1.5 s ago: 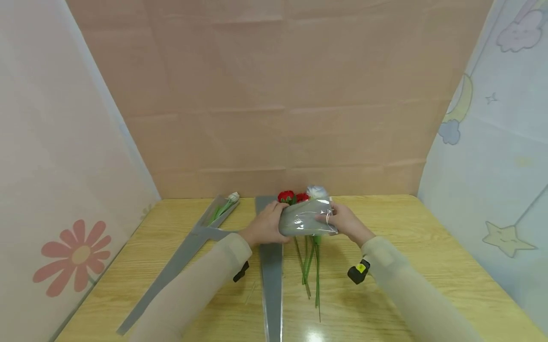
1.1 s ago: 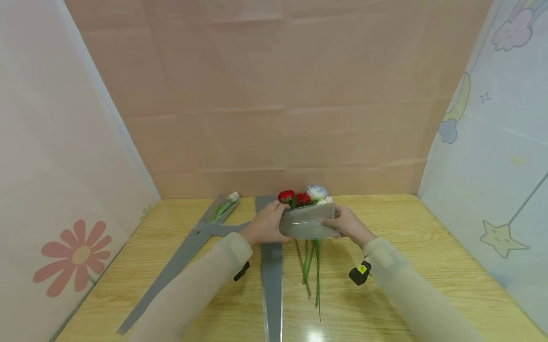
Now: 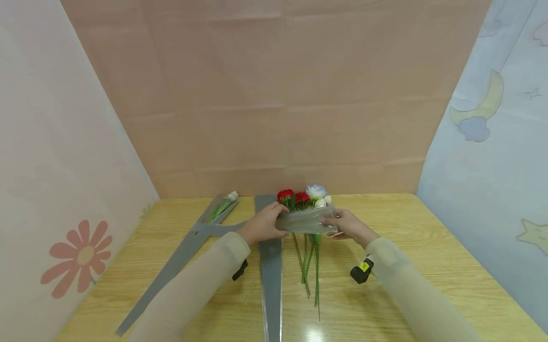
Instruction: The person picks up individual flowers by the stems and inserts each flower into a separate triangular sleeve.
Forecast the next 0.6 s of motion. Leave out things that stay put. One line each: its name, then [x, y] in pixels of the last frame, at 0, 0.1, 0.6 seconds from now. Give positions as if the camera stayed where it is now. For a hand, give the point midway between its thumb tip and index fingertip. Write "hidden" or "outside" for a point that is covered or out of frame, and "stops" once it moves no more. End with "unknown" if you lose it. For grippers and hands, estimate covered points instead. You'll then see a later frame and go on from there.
gray triangular plastic sleeve: [295, 222] [295, 222] [289, 210]
left hand: [294, 225] [293, 225] [284, 216]
right hand: [328, 219] [328, 218] [335, 206]

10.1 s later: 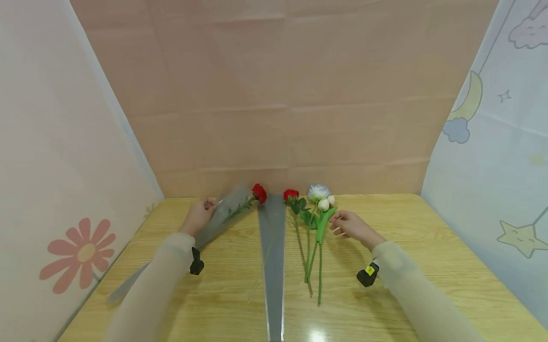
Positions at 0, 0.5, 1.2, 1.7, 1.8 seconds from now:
gray triangular plastic sleeve: [214, 223] [213, 229] [202, 240] stops
red carnation: [259, 193] [244, 194] stops
left hand: [217, 207] [202, 222] [272, 243] [267, 234] unknown

